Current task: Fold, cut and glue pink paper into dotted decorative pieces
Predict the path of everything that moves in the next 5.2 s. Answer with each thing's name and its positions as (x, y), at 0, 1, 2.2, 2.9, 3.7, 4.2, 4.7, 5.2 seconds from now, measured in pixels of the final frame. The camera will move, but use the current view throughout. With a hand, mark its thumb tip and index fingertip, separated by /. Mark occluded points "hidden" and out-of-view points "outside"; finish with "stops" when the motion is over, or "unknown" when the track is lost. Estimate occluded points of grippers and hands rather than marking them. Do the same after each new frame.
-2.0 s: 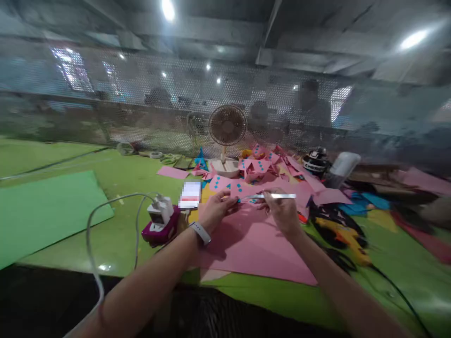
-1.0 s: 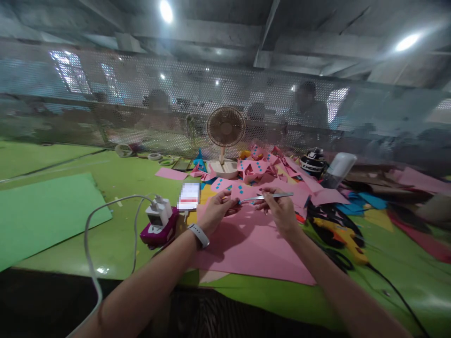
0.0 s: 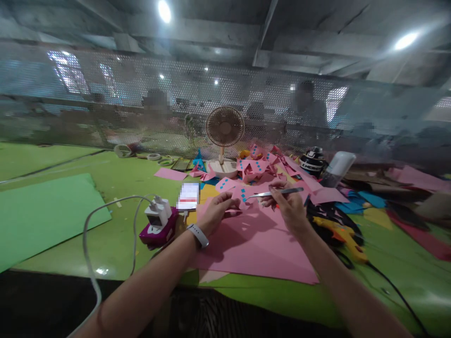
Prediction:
metal tweezers: (278, 192) (276, 193) (276, 194) (267, 193) (265, 191) (263, 193) hidden hidden
left hand: (238, 201)/(235, 199) (239, 201)/(234, 198) (243, 204)/(239, 202) (244, 204)/(240, 199) (247, 205)/(243, 194) (246, 203)/(245, 199) (223, 188)/(220, 187) (221, 189)/(218, 188)
right hand: (272, 188)/(273, 187) (269, 189)/(270, 188) (268, 190)/(270, 188) (258, 196)/(260, 190) (254, 200)/(256, 190) (251, 204)/(252, 192) (264, 194)/(264, 183) (259, 195)/(263, 185)

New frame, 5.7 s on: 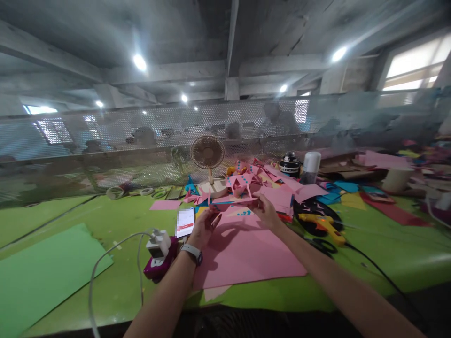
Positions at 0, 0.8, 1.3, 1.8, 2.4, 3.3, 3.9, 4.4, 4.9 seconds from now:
pink folded paper piece with blue dots: (233, 202) (250, 176) (258, 165) stops
metal tweezers: hidden hidden hidden (271, 212) (307, 260) (302, 237) hidden hidden hidden
pink paper sheet: (245, 253) (245, 253) (245, 253) (245, 253) (246, 242) (246, 243) (245, 239) (244, 241) (241, 235)
left hand: (213, 211)/(213, 210) (213, 212)/(214, 209) (213, 212)/(214, 211) (229, 215)/(229, 215) (245, 259)/(247, 223) (254, 276)/(255, 236) (262, 274)/(259, 250) (268, 282)/(262, 248) (265, 265)/(263, 251)

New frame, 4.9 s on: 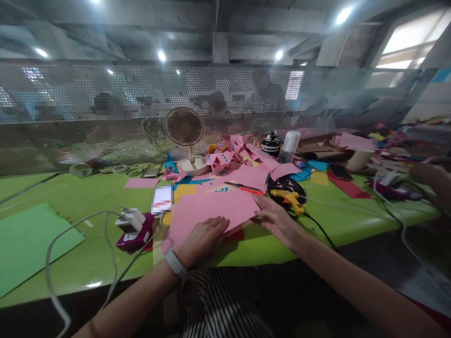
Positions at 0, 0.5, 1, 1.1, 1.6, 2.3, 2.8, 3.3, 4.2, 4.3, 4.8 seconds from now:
pink paper sheet: (213, 212) (209, 208) (211, 209) (211, 210) (214, 212) (209, 211) (204, 207) (203, 203) (205, 199) stops
pink paper sheet: hidden hidden (243, 225) (233, 240) stops
left hand: (230, 236)/(231, 225) (224, 219)/(221, 230) (229, 233)/(226, 230) (229, 235)/(230, 229) (211, 218)/(206, 230) (195, 213)/(197, 209) (217, 229)/(219, 215) (218, 235)/(218, 214) (217, 234)/(220, 213) (217, 236)/(220, 213) (218, 240)/(221, 216)
right hand: (257, 215)/(250, 197) (254, 200)/(248, 194) (251, 211)/(251, 213) (251, 216)/(251, 219) (247, 215)/(245, 209) (225, 231)/(219, 210) (221, 225)/(216, 209) (221, 224)/(216, 207) (222, 222)/(220, 206) (222, 224)/(220, 206) unknown

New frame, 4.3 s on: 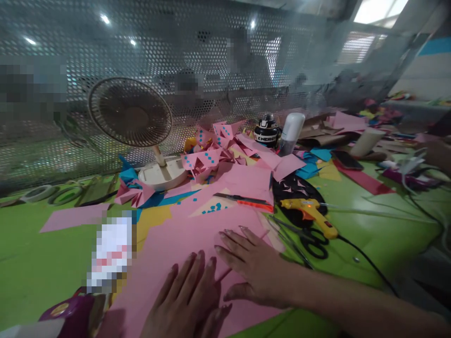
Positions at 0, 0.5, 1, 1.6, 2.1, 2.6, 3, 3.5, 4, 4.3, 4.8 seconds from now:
pink paper sheet: (189, 239) (191, 239) (189, 240) (189, 241) (188, 250) (191, 254) (187, 261) (190, 254) (189, 257) (189, 256) (188, 254)
left hand: (219, 309)/(218, 265) (221, 320)/(220, 269) (221, 320)/(221, 271) (221, 319)/(220, 270) (221, 324)/(219, 272) (221, 323)/(209, 267) (225, 331)/(218, 273) (224, 328)/(217, 270) outside/(218, 275) outside/(217, 274) (220, 333)/(214, 271)

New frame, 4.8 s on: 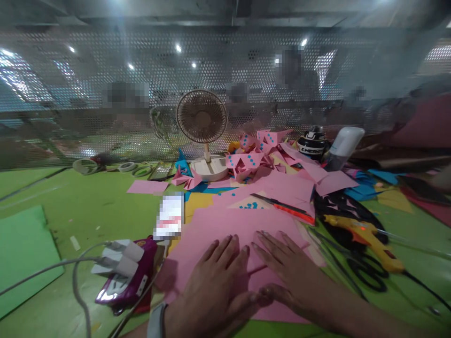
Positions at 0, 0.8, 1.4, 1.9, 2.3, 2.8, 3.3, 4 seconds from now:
pink paper sheet: (230, 230) (232, 226) (232, 228) (233, 230) (234, 238) (232, 248) (233, 244) (230, 243)
left hand: (255, 302)/(251, 252) (255, 309)/(256, 252) (258, 316)/(258, 253) outside/(261, 261) outside/(255, 270) outside/(230, 292) outside/(248, 269) outside/(274, 265)
right hand: (265, 294)/(252, 246) (268, 294)/(254, 244) (287, 291)/(275, 237) unknown

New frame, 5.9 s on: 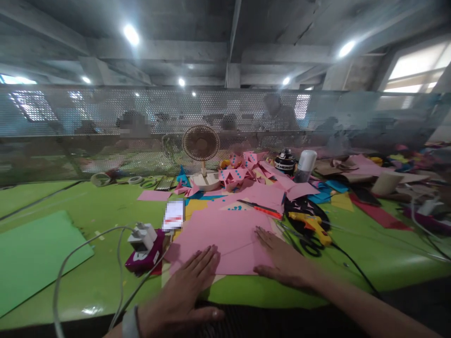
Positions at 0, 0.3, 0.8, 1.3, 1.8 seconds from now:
left hand: (217, 319)/(223, 257) outside/(208, 268) (189, 327)/(201, 271) (219, 287)/(217, 252) unknown

